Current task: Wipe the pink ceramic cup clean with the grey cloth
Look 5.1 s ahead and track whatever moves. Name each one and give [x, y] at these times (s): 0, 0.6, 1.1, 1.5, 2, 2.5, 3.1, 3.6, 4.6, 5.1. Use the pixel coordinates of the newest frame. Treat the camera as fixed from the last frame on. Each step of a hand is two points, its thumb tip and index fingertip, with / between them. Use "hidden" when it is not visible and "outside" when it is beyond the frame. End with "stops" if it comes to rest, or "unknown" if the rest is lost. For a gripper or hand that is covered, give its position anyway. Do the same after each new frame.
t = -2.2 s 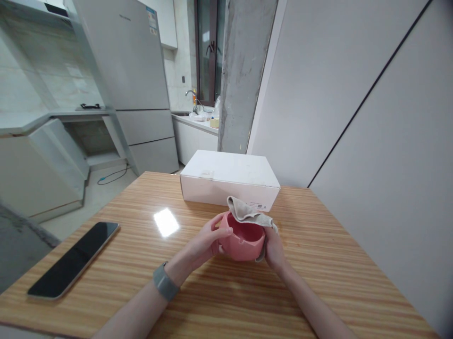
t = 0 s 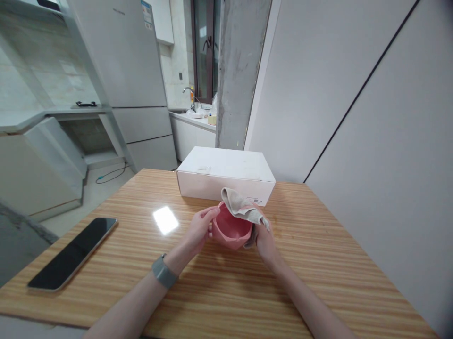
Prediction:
pink ceramic cup: [232, 227] [236, 237] [227, 217] [235, 232] [230, 226] [233, 236] [236, 226] [228, 223] [226, 220] [233, 236]
left hand: [221, 209]/[222, 216] [224, 213]/[232, 220] [219, 207]/[221, 207] [221, 211]/[231, 216] [218, 208]/[226, 205] [223, 212]/[230, 216] [224, 212]/[230, 212] [217, 206]/[225, 210] [217, 206]/[223, 205] [222, 211]/[231, 221]

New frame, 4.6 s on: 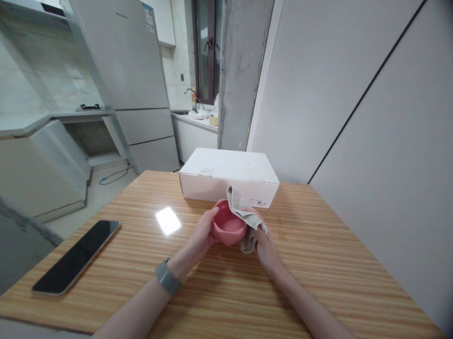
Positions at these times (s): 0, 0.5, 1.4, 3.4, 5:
pink ceramic cup: [229, 223] [237, 240] [235, 237] [240, 234] [243, 232]
grey cloth: [249, 218] [247, 217] [247, 215] hidden [258, 213]
left hand: [220, 209]/[227, 207] [225, 214]/[235, 225] [224, 211]/[234, 218] [225, 213]/[237, 219] [232, 221]/[238, 221]

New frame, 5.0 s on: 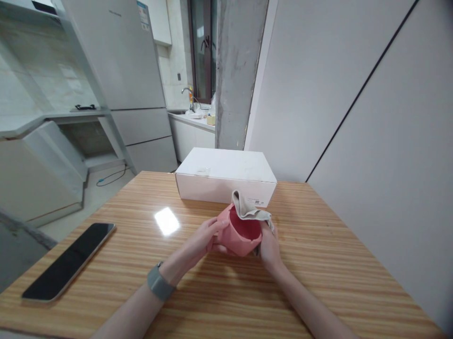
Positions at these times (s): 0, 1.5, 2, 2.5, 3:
pink ceramic cup: [239, 232] [235, 230] [234, 232] [233, 244] [235, 229]
grey cloth: [254, 213] hidden [245, 214] [241, 220] [249, 215]
left hand: [228, 221]/[235, 221] [224, 217]/[231, 213] [225, 219]/[229, 223] [223, 216]/[231, 223] [220, 212]/[233, 208]

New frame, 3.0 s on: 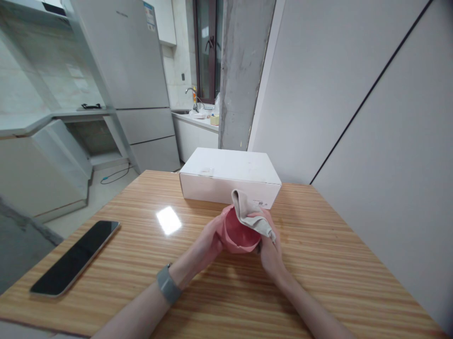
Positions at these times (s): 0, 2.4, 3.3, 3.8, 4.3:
left hand: [225, 212]/[237, 209] [226, 215]/[238, 219] [227, 217]/[240, 223] [229, 216]/[240, 211] [228, 216]/[238, 218]

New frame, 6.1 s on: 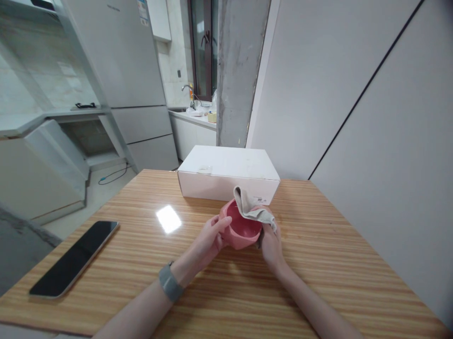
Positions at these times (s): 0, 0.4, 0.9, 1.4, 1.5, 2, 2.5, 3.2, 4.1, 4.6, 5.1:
pink ceramic cup: [240, 226] [237, 224] [233, 218] [236, 219] [231, 217] [243, 217] [231, 215] [242, 224] [245, 220] [231, 215] [245, 224]
left hand: [231, 216]/[238, 215] [231, 215]/[235, 216] [222, 210]/[228, 201] [230, 218]/[230, 209] [223, 212]/[225, 207] [231, 217]/[227, 203] [237, 222]/[223, 203] [243, 237]/[234, 205] [238, 226]/[229, 203] [240, 228]/[223, 199] [240, 230]/[231, 202]
right hand: [258, 214]/[251, 212] [260, 211]/[251, 211] [262, 211]/[256, 200] [263, 210]/[250, 204] [257, 217]/[249, 210] [266, 207]/[257, 202] [256, 218]/[251, 216] [264, 206]/[251, 202] [266, 205]/[254, 200] [262, 206]/[249, 202] [267, 205]/[255, 204]

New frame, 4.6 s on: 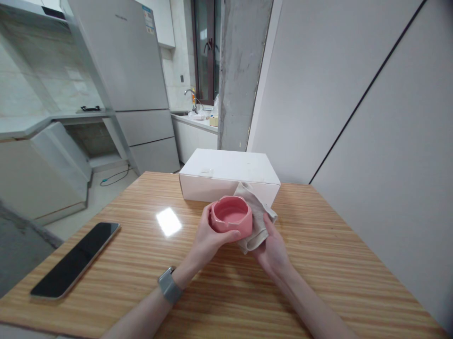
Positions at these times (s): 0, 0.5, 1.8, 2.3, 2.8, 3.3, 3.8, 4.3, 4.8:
pink ceramic cup: [231, 218] [245, 227] [240, 229] [236, 221] [241, 228] [232, 230] [231, 233] [225, 242] [234, 229]
grey cloth: [257, 217] [263, 213] [257, 210] [259, 215] [260, 209] [251, 226] [246, 225] [243, 234] [252, 224]
left hand: [240, 232]/[223, 203] [240, 233]/[231, 205] [241, 243]/[235, 210] [231, 220]/[227, 205] [242, 241]/[234, 207] [219, 209]/[230, 206] [231, 218]/[236, 216] [223, 211]/[240, 225] [229, 218]/[238, 211]
right hand: [262, 210]/[249, 206] [267, 209]/[255, 207] [261, 211]/[249, 209] [261, 216]/[255, 213] [265, 213]/[254, 209] [244, 243]/[232, 230] [235, 248]/[224, 237] [234, 263]/[223, 247] [242, 238]/[234, 236]

